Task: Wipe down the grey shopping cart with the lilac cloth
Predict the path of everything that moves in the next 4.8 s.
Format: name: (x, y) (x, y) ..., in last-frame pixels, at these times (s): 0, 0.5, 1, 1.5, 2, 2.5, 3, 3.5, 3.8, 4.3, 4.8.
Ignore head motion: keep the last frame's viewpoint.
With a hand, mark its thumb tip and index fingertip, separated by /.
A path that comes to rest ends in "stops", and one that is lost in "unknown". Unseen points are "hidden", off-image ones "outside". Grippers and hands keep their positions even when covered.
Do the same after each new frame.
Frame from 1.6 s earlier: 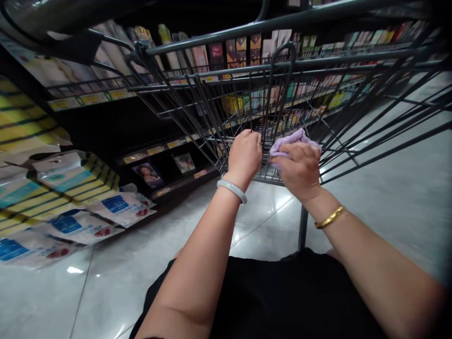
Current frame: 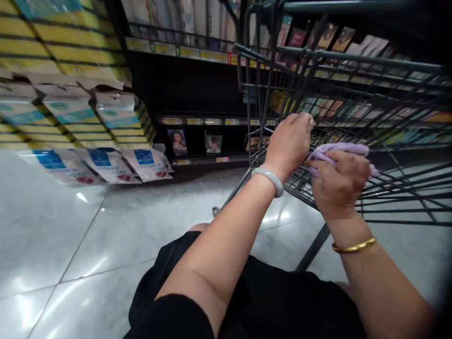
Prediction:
lilac cloth: (333, 153) (348, 143) (372, 151) (359, 160) (370, 162) (353, 161) (348, 151) (372, 145) (351, 148) (323, 172) (315, 174)
grey wire shopping cart: (339, 118) (377, 112) (375, 113) (368, 114) (383, 116) (402, 120) (419, 120) (430, 123) (432, 126) (425, 126) (419, 130)
left hand: (313, 118)/(313, 125) (305, 116)/(294, 117) (294, 114)/(280, 113) (292, 119)/(284, 117) (307, 114)/(292, 125) (322, 122)/(302, 129) (338, 131)/(314, 136) (338, 136)/(321, 138) (334, 140)/(323, 141) (340, 139)/(321, 140) (341, 137)/(320, 139)
right hand: (319, 160)/(314, 156) (329, 153)/(321, 151) (354, 158)/(342, 157) (345, 162)/(337, 164) (359, 162)/(353, 159) (346, 164)/(335, 161) (332, 162)/(323, 162) (361, 156)/(366, 140) (339, 159)/(344, 146) (311, 176)/(307, 170) (303, 179)/(297, 174)

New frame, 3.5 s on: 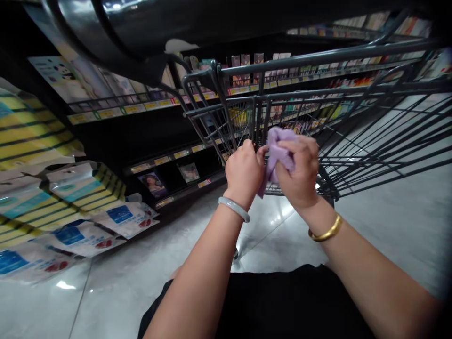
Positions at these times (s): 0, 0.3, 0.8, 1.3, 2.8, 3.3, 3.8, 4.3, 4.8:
lilac cloth: (279, 150) (273, 153) (271, 174) (268, 176) (271, 174) (281, 162) (292, 155) (274, 157) (275, 154)
grey wire shopping cart: (307, 122) (310, 123) (307, 125) (306, 128) (306, 126) (312, 129) (325, 124) (320, 129) (326, 132)
left hand: (261, 147)/(253, 151) (261, 150)/(256, 152) (265, 148)/(254, 152) (264, 147)/(254, 151) (256, 145)/(246, 151) (262, 150)/(255, 154) (273, 144)/(262, 164) (236, 155)/(229, 141) unknown
right hand: (278, 159)/(273, 148) (271, 163)/(268, 154) (264, 181)/(259, 177) (261, 184)/(255, 181) (268, 180)/(263, 177) (277, 171)/(272, 171) (285, 166)/(277, 161) (273, 167)/(262, 162) (276, 166)/(265, 160)

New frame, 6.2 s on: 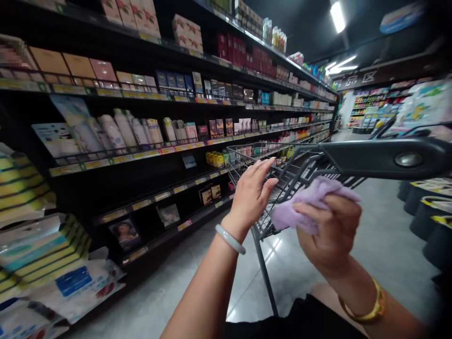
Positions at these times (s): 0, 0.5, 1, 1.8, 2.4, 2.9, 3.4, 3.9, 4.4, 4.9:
lilac cloth: (311, 202) (340, 178) hidden hidden (328, 200) (299, 218) (303, 156) (291, 163) (286, 167) (271, 178)
grey wire shopping cart: (293, 174) (296, 172) (311, 178) (305, 188) (276, 193) (259, 197) (236, 190) (232, 192) (227, 187) (227, 189)
left hand: (276, 178)/(275, 163) (305, 167)/(290, 179) (359, 170)/(335, 182) (354, 174)/(338, 177) (302, 172)/(279, 181) (273, 168)/(263, 177) (249, 172)/(244, 177) (237, 171)/(234, 179) stops
right hand: (299, 211)/(301, 203) (303, 197)/(304, 193) unknown

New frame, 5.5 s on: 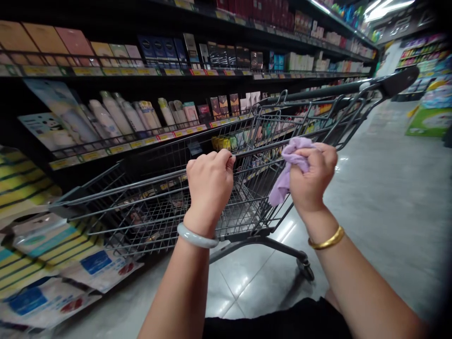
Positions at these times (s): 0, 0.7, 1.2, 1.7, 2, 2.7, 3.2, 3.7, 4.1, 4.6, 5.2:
lilac cloth: (293, 160) (244, 175) (266, 163) (263, 169) (262, 170) (267, 155) (262, 158) (269, 160) (256, 174) (249, 181) (248, 179)
right hand: (292, 160)/(290, 156) (246, 183)/(241, 182) (262, 168)/(259, 166) (261, 174)/(258, 173) (262, 173)/(258, 172) (263, 162)/(260, 151) (262, 165)/(258, 159) (268, 166)/(263, 164) (259, 178)/(251, 177) (241, 194)/(235, 194) (250, 187)/(242, 187)

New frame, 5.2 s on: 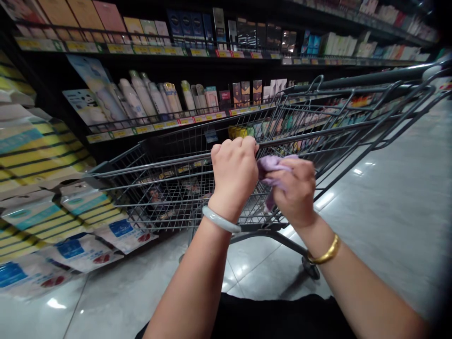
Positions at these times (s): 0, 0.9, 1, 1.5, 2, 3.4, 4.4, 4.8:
lilac cloth: (273, 169) (274, 192) (285, 183) (281, 189) (268, 182) (294, 147) (277, 154) (294, 153)
grey wire shopping cart: (242, 165) (242, 166) (242, 164) (236, 168) (234, 171) (230, 179) (229, 183) (229, 186)
left hand: (254, 146)/(252, 153) (254, 146)/(253, 153) (255, 146)/(253, 153) (253, 147)/(257, 152) (255, 147)/(258, 148) (236, 152)/(236, 162) (247, 161)/(239, 173) (249, 163)/(241, 178)
right hand: (274, 177)/(266, 176) (245, 198)/(239, 199) (252, 190)/(245, 189) (247, 195)/(242, 194) (252, 190)/(249, 187) (282, 157)/(277, 150) (277, 159)/(273, 153) (287, 159)/(286, 154)

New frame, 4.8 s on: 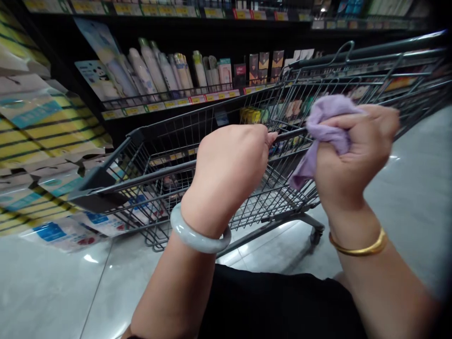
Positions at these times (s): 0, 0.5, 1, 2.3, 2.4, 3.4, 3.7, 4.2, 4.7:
lilac cloth: (328, 127) (305, 140) (292, 152) (269, 171) (257, 174) (260, 192) (260, 176) (261, 179) (253, 189)
left hand: (273, 135)/(261, 154) (275, 134)/(259, 152) (232, 139)/(216, 165) (230, 151)/(219, 170) (231, 151)/(220, 170) (230, 151)/(220, 169) (229, 151)/(218, 168) (223, 150)/(214, 162) (223, 149)/(214, 162)
right hand: (317, 135)/(317, 128) (296, 153)/(297, 148) (282, 164)/(282, 160) (266, 180)/(261, 181) (257, 188)/(253, 188) (229, 214)/(225, 214) (255, 192)/(247, 190) (258, 194)/(252, 192) (250, 204)/(243, 202)

